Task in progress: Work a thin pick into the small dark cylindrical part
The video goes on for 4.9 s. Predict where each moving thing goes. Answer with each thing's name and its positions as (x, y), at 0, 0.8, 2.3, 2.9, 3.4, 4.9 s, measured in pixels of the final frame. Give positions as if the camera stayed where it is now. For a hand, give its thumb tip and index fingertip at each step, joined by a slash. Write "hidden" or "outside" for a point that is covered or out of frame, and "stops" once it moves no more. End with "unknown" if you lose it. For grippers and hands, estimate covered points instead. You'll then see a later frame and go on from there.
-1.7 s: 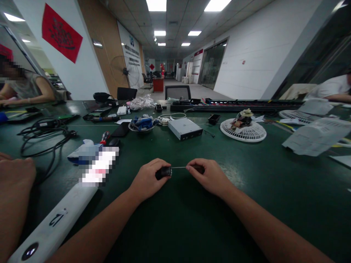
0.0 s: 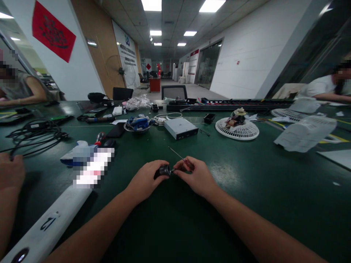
small dark cylindrical part: (163, 171) (170, 173) (170, 174) (164, 178) (152, 164) (161, 175)
thin pick with red and black handle: (183, 159) (181, 157) (180, 159) (181, 157) (179, 164) (184, 168)
small round metal cap: (172, 171) hidden hidden (169, 177) (157, 164) (167, 173)
left hand: (166, 177)/(168, 166) (170, 176)/(176, 171) (171, 180)/(177, 177) (165, 179)/(170, 175) (155, 167)/(155, 160) (162, 179)/(169, 168)
right hand: (175, 172)/(176, 169) (174, 171)/(183, 168) (174, 178)/(175, 171) (182, 164)/(180, 169) (183, 167)/(174, 160) (183, 171)/(178, 171)

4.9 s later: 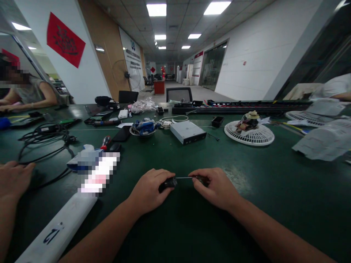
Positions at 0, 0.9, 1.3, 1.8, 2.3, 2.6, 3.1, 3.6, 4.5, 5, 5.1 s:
small dark cylindrical part: (168, 183) (159, 166) (168, 177) (173, 184) (173, 185) (172, 184) (175, 190) (175, 191) (160, 172) (163, 177) (164, 177)
thin pick with red and black handle: (193, 177) (182, 178) (194, 168) (197, 167) (197, 168) (197, 168) (189, 172) (188, 173) (189, 170) stops
small round metal cap: (175, 182) (163, 164) (170, 172) (181, 183) (181, 183) (180, 183) hidden hidden (167, 171) (170, 176) (171, 176)
left hand: (170, 188)/(176, 176) (161, 168)/(163, 160) (171, 183)/(172, 172) (175, 192)/(178, 181) (175, 194)/(178, 183) (174, 192)/(177, 181) (179, 199)/(183, 187) (178, 199)/(184, 190) (165, 176)/(165, 168) (167, 180)/(169, 171) (167, 181)/(170, 171)
right hand: (193, 180)/(187, 180) (186, 186)/(182, 188) (183, 182)/(185, 178) (183, 182)/(192, 180) (182, 182)/(187, 178) (182, 185)/(194, 184) (183, 187)/(189, 186) (183, 191)/(189, 188) (191, 172)/(185, 170) (191, 173)/(186, 176) (191, 171)/(187, 174)

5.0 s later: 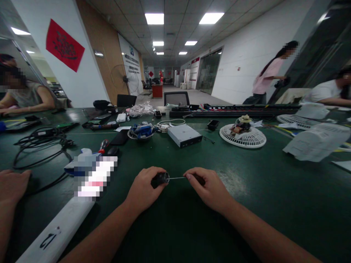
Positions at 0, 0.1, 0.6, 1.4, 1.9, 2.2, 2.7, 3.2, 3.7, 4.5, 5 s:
small dark cylindrical part: (161, 179) (161, 179) (160, 179) (159, 177) (153, 165) (161, 172) (170, 185) (168, 187) (171, 191) (169, 184) (159, 174)
thin pick with red and black handle: (188, 177) (187, 174) (187, 180) (185, 178) (181, 196) (186, 188) (188, 172) (189, 172) (185, 175) stops
small round metal cap: (167, 178) (168, 179) (168, 179) (174, 182) (177, 187) (179, 191) (177, 184) (176, 186) (176, 185) (175, 183) (165, 173)
left hand: (165, 183)/(166, 174) (164, 183)/(167, 174) (163, 182)/(167, 174) (160, 179)/(166, 170) (154, 167)/(154, 157) (162, 175)/(163, 162) (169, 190)/(173, 178) (169, 193)/(172, 184) (173, 199)/(176, 190) (171, 189)/(174, 180) (163, 178)/(162, 171)
right hand: (187, 175)/(183, 178) (187, 173)/(183, 176) (185, 177)/(186, 184) (184, 180)/(186, 185) (182, 198)/(189, 202) (180, 199)/(191, 196) (180, 182)/(182, 183) (179, 187)/(181, 185) (180, 191)/(180, 186) (186, 174)/(185, 185) (186, 175)/(181, 173)

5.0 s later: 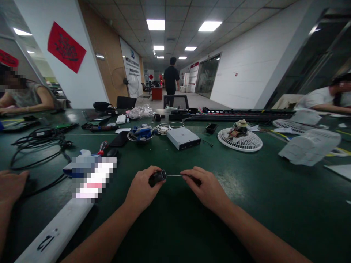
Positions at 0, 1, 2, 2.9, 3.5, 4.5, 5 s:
small dark cylindrical part: (158, 177) (157, 177) (165, 185) (171, 196) (171, 196) (161, 180) (163, 182)
thin pick with red and black handle: (184, 176) (188, 168) (190, 177) (184, 187) (183, 184) (185, 181) (186, 179)
small round metal cap: (164, 175) hidden (180, 184) hidden hidden (167, 179) (169, 181)
left hand: (162, 181)/(162, 173) (160, 180)/(162, 172) (168, 190)/(170, 181) (174, 202)/(180, 193) (175, 203)/(180, 192) (165, 184)/(165, 176) (165, 187)/(167, 178)
right hand: (185, 178)/(180, 175) (187, 178)/(187, 170) (181, 186)/(184, 184) (178, 199)/(185, 195) (179, 195)/(182, 194) (186, 183)/(178, 179) (188, 182)/(181, 178)

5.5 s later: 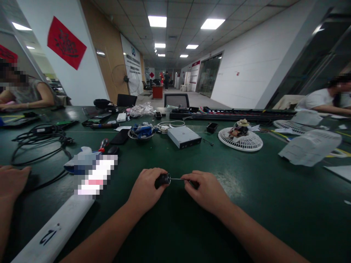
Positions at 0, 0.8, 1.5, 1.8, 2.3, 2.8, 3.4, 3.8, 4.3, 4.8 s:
thin pick with red and black handle: (186, 180) (186, 181) (185, 181) (185, 180) (185, 182) (188, 171) (190, 173) (190, 173) (191, 172) (194, 171)
small round metal cap: (169, 179) (170, 181) (168, 180) (169, 179) (169, 178) (180, 185) (180, 182) stops
left hand: (165, 184)/(168, 176) (165, 185)/(169, 177) (164, 183)/(169, 175) (163, 182)/(170, 174) (163, 182)/(169, 173) (160, 179)/(165, 169) (164, 184)/(168, 173) (165, 184)/(169, 174) (166, 185)/(169, 174) (167, 186)/(172, 176)
right hand: (186, 182)/(180, 180) (186, 183)/(181, 182) (185, 183)/(181, 186) (186, 182)/(180, 180) (184, 183)/(179, 185) (184, 180)/(189, 182) (182, 185)/(193, 186) (181, 183)/(192, 185) stops

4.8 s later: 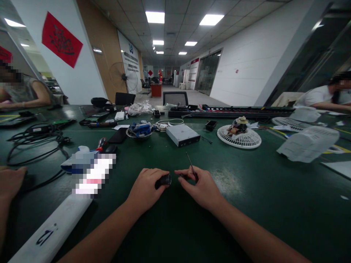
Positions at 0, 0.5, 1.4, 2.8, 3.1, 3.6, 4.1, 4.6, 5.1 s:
small dark cylindrical part: (163, 180) (164, 181) (167, 184) (174, 191) (165, 176) (160, 176) (161, 178) (162, 180) (161, 177)
thin pick with red and black handle: (192, 169) (186, 173) (192, 172) (187, 177) (184, 175) (184, 177) (184, 179) (184, 183) (186, 176)
small round metal cap: (179, 177) (176, 183) (174, 183) (178, 191) (170, 175) (166, 175) (167, 177) (169, 179) (176, 187)
left hand: (166, 184)/(170, 175) (166, 185)/(170, 175) (169, 190)/(173, 180) (174, 198)/(180, 188) (167, 181)/(169, 171) (163, 181)/(165, 173) (164, 182)/(167, 173) (164, 182)/(169, 175) (163, 180)/(166, 171)
right hand: (181, 179)/(192, 181) (177, 188)/(189, 186) (178, 185)/(193, 183) (180, 188)/(192, 189) (181, 177)/(183, 181) (183, 179)/(177, 177) (183, 180)/(176, 179) (182, 184)/(177, 185) (186, 176)/(185, 182)

